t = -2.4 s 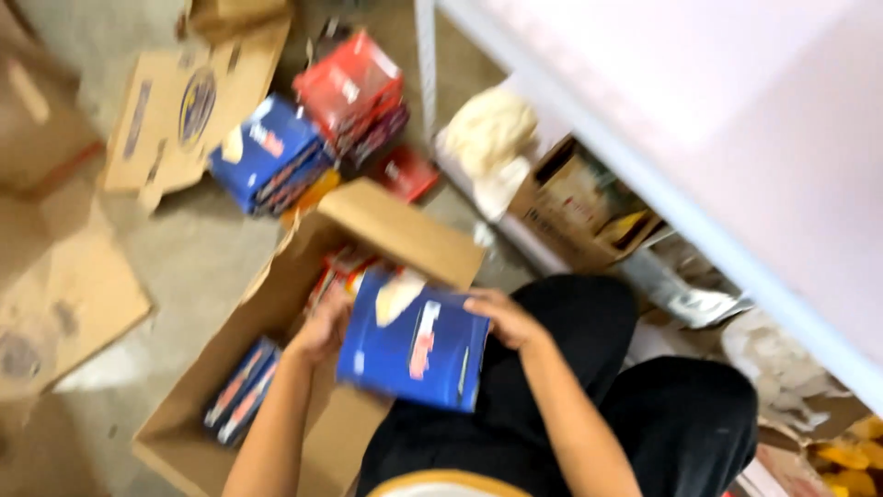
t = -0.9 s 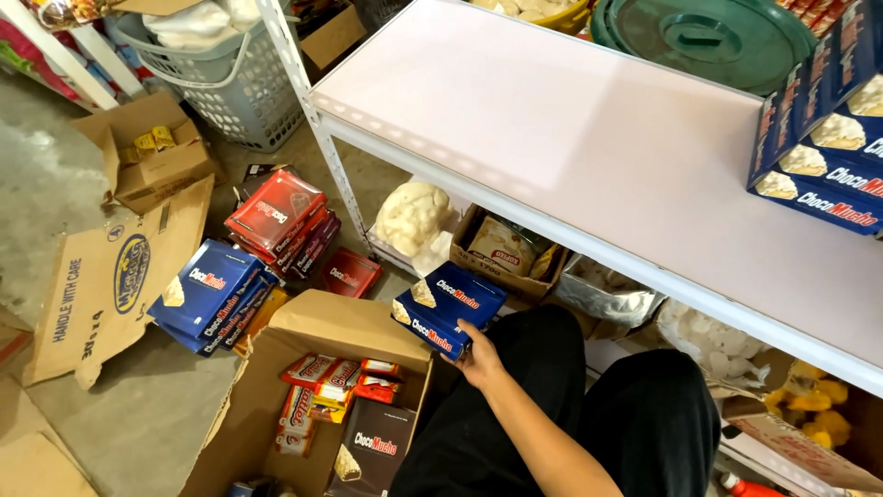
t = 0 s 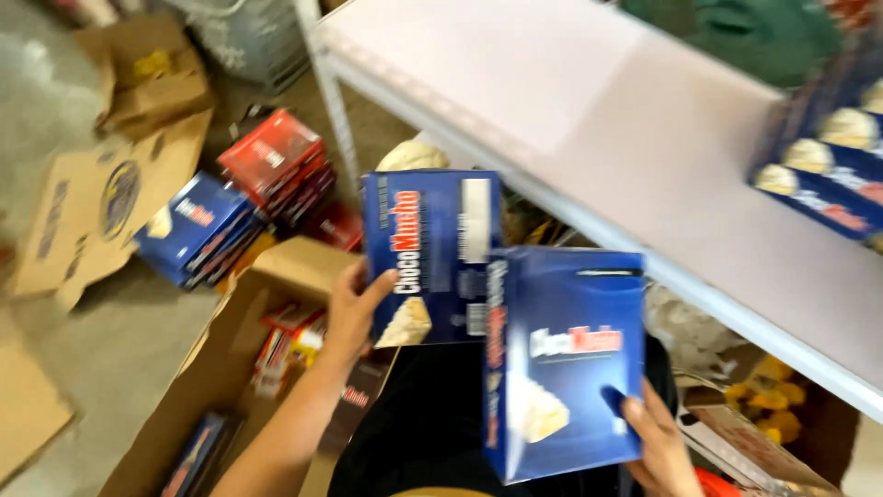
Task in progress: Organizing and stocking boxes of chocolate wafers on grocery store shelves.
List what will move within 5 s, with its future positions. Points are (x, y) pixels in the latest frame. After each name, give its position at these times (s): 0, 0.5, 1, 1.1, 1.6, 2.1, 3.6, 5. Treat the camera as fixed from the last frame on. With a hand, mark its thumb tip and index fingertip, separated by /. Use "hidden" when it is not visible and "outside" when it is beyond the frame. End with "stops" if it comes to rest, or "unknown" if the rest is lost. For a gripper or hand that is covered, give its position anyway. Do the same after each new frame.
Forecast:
blue Choco Mucho box: (566, 362) (708, 354) (855, 355) (835, 327) outside outside outside outside
blue Choco Mucho box: (430, 257) (644, 181) (649, 175) (673, 177) (673, 177) (673, 177) (673, 177) (633, 201)
left hand: (395, 273)/(395, 260) (572, 243)/(585, 185) (681, 257)/(699, 219) (714, 281)/(723, 235) (772, 241)/(752, 170) outside outside (545, 207)/(543, 199)
right hand: (624, 400)/(613, 364) (757, 455)/(742, 413) outside outside/(881, 397) outside outside outside (684, 286)/(671, 267)

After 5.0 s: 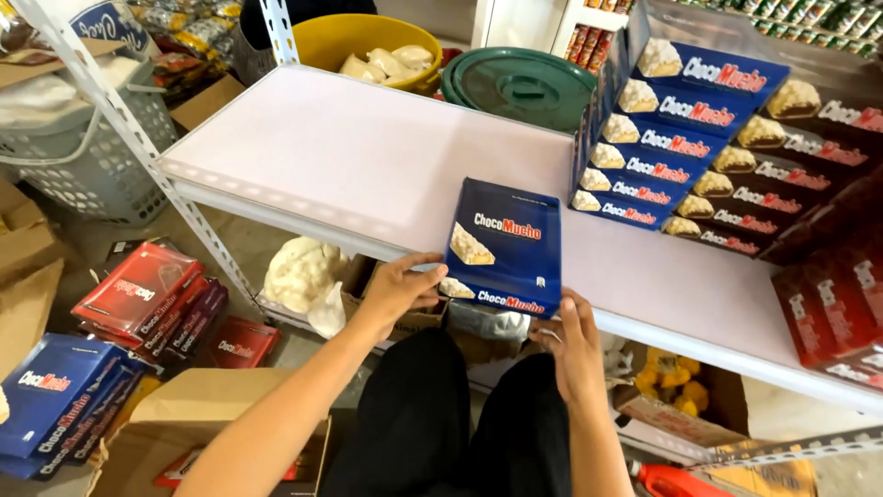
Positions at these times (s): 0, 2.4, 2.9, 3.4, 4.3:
blue Choco Mucho box: (505, 246) hidden hidden (732, 38) hidden

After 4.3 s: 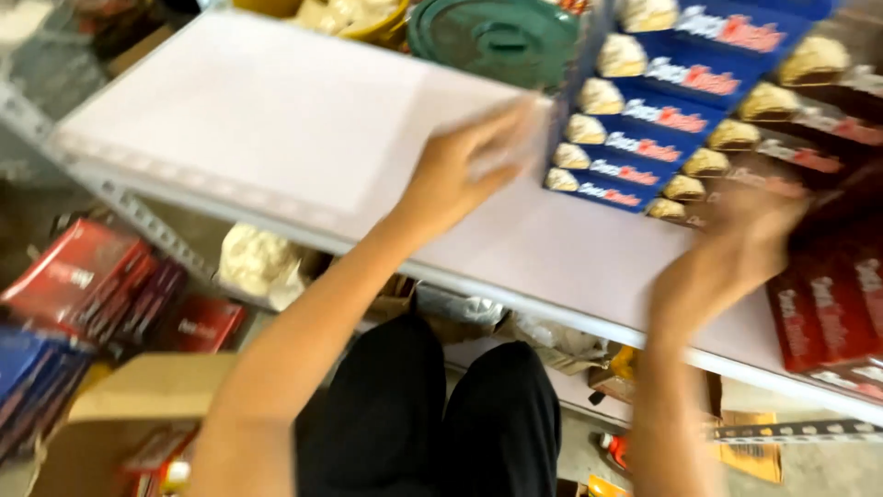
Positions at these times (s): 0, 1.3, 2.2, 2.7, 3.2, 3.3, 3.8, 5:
brown Choco Mucho box: hidden outside outside (231, 464) (610, 394) (686, 405) outside outside
left hand: (529, 168)/(528, 95) outside outside outside/(203, 491) outside/(532, 374) outside/(587, 360) outside outside
right hand: (748, 210)/(707, 197) (289, 383)/(281, 377) (296, 399)/(287, 392) outside/(347, 447) outside/(673, 444) outside/(751, 460) outside outside

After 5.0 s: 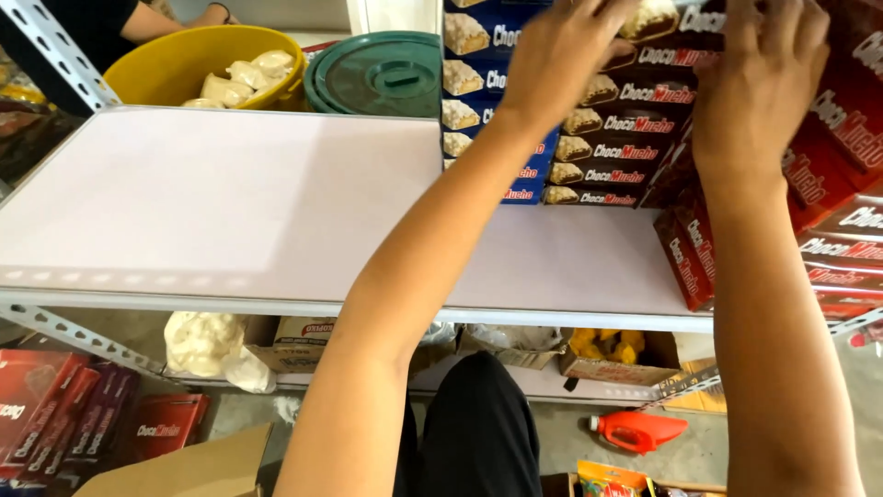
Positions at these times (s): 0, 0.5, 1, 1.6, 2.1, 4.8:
red Choco Mucho box: hidden hidden hidden outside outside (407, 385)
right hand: (718, 82)/(744, 11) (709, 61)/outside (565, 153)/(601, 111) (190, 464)/(173, 437) (213, 470)/(200, 459) outside/(469, 448)

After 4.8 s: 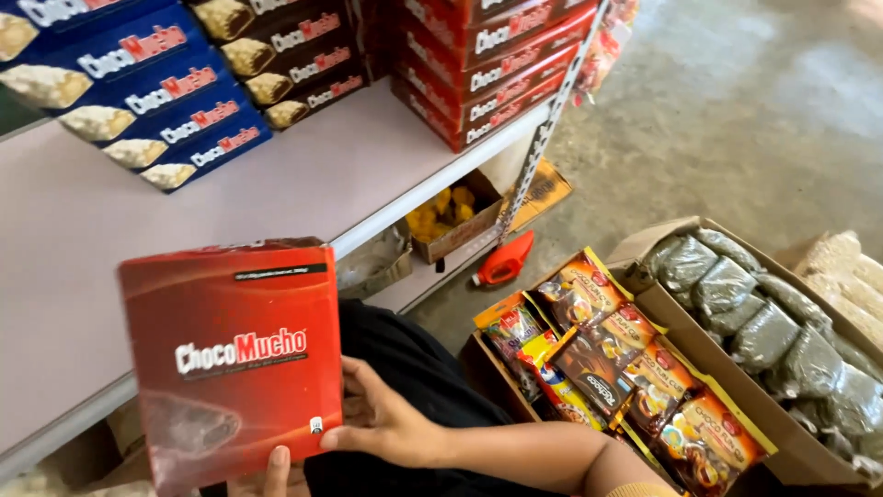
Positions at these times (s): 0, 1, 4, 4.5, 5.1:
red Choco Mucho box: (235, 362) (306, 308) hidden hidden hidden
left hand: (302, 493)/(260, 436) (297, 432)/(206, 369) (354, 143)/(313, 69) outside outside
right hand: (328, 440)/(322, 360) (410, 295)/(412, 253) (532, 5)/(519, 0) (173, 435)/(157, 424) outside

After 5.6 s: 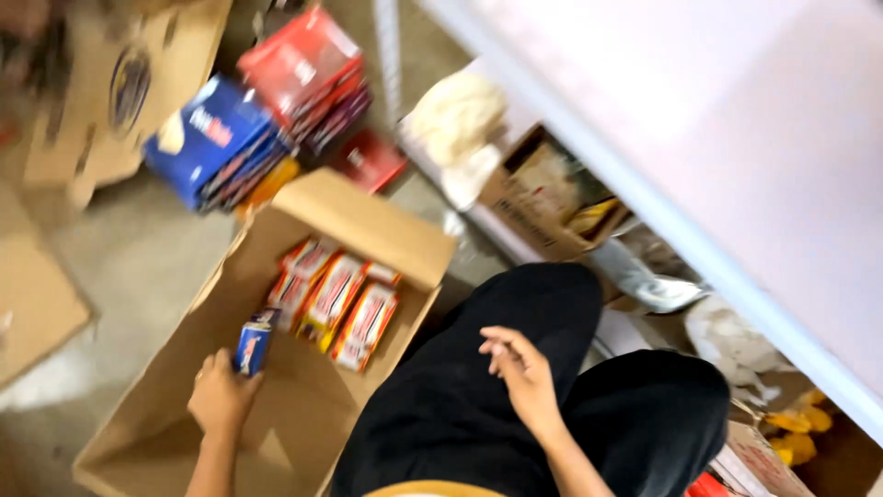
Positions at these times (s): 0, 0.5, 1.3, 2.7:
blue Choco Mucho box: (252, 345) (669, 403) outside outside
left hand: (261, 375)/(232, 358) (595, 452)/(622, 430) outside/(767, 414) (698, 480)/(719, 383)
right hand: (494, 347)/(484, 333) (592, 444)/(608, 385) outside outside

